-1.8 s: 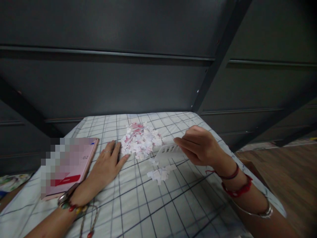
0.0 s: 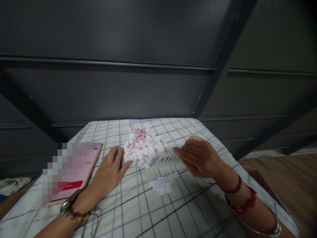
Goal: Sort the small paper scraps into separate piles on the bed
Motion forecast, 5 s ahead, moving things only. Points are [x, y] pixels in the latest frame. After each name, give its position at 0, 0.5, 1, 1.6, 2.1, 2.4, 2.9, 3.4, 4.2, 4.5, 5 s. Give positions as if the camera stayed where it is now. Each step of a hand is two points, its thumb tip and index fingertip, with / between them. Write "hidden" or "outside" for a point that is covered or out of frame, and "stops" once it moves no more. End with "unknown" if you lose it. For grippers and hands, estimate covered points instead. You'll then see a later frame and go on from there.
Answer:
translucent plastic scraper: [166, 159] [173, 153] [174, 150] [166, 165] [169, 154] [171, 150] [175, 148] [179, 148] [171, 151] [182, 145] [182, 151]
right hand: [181, 154]/[173, 153] [186, 148]/[180, 147] [186, 146]/[180, 144] [182, 156]/[174, 153] [184, 149]/[177, 146] [185, 144]/[179, 142] [186, 143]/[182, 142] [189, 142]/[185, 142] [185, 147]/[179, 146] [193, 140]/[192, 143] [192, 144]/[191, 147]

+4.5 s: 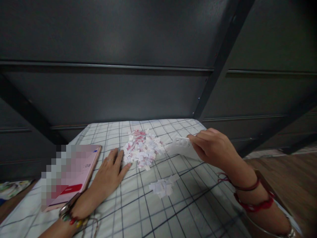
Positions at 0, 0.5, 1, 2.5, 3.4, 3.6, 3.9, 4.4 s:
translucent plastic scraper: [182, 147] [182, 152] [178, 161] [170, 154] [174, 153] [178, 152] [172, 153] [179, 151]
right hand: [193, 141]/[192, 144] [192, 146]/[191, 148] [193, 154]/[186, 152] [184, 152]/[177, 150] [187, 148]/[181, 146] [188, 147]/[183, 146] [186, 148]/[182, 147] [189, 145]/[186, 146]

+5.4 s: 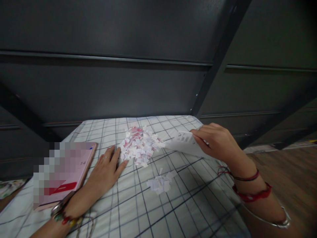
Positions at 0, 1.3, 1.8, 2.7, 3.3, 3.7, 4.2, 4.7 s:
translucent plastic scraper: [184, 144] [185, 148] [175, 151] [171, 157] [167, 165] [163, 160] [159, 164] [156, 171]
right hand: [194, 136]/[194, 139] [195, 140]/[193, 143] [189, 146]/[183, 143] [184, 152]/[178, 150] [182, 158]/[175, 158] [180, 156]/[172, 154] [179, 160]/[171, 158] [176, 166]/[167, 164]

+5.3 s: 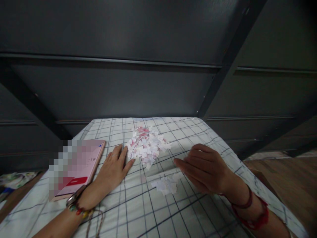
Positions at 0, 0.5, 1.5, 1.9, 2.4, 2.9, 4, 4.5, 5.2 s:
translucent plastic scraper: [165, 172] [161, 179] [167, 160] [168, 162] [170, 157] [166, 162] [173, 158] [170, 160] [167, 168]
right hand: [185, 167]/[176, 164] [183, 174]/[173, 170] [187, 158]/[177, 159] [186, 159]/[178, 161] [187, 155]/[179, 156] [187, 155]/[179, 157] [189, 156]/[182, 158] [186, 153]/[181, 156] [185, 160]/[178, 163]

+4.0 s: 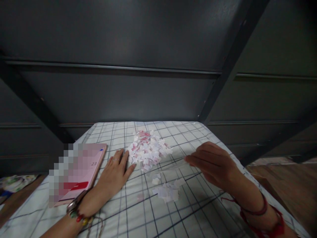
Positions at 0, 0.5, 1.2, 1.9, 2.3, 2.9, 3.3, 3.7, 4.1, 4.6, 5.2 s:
translucent plastic scraper: [174, 165] [171, 166] [169, 174] [178, 181] [180, 182] [179, 163] [171, 175] [168, 181] [175, 180] [172, 163] [167, 164]
small pile of white paper scraps: [168, 191] [168, 191] [168, 191] [168, 193] [173, 197] stops
right hand: [191, 162]/[183, 164] [188, 159]/[182, 162] [186, 167]/[180, 170] [195, 168]/[187, 171] [196, 164]/[188, 169] [197, 155]/[190, 158] [192, 160]/[184, 164] [188, 165]/[181, 170] [193, 164]/[185, 170] [188, 161]/[182, 161] [181, 163]/[177, 163]

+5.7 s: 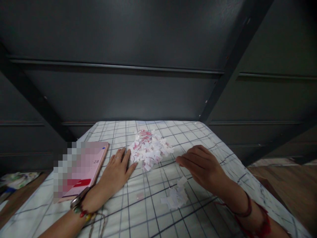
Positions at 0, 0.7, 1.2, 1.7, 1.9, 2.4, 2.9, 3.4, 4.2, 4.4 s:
translucent plastic scraper: [165, 166] [163, 170] [166, 160] [172, 156] [166, 162] [167, 160] [168, 161] [165, 171] [160, 174] [161, 182]
right hand: [182, 163]/[176, 164] [180, 167]/[175, 169] [182, 159]/[177, 159] [188, 155]/[182, 155] [185, 159]/[178, 159] [184, 158]/[178, 158] [184, 159]/[179, 159] [183, 164]/[176, 165] [180, 172]/[170, 171] [181, 175]/[172, 172]

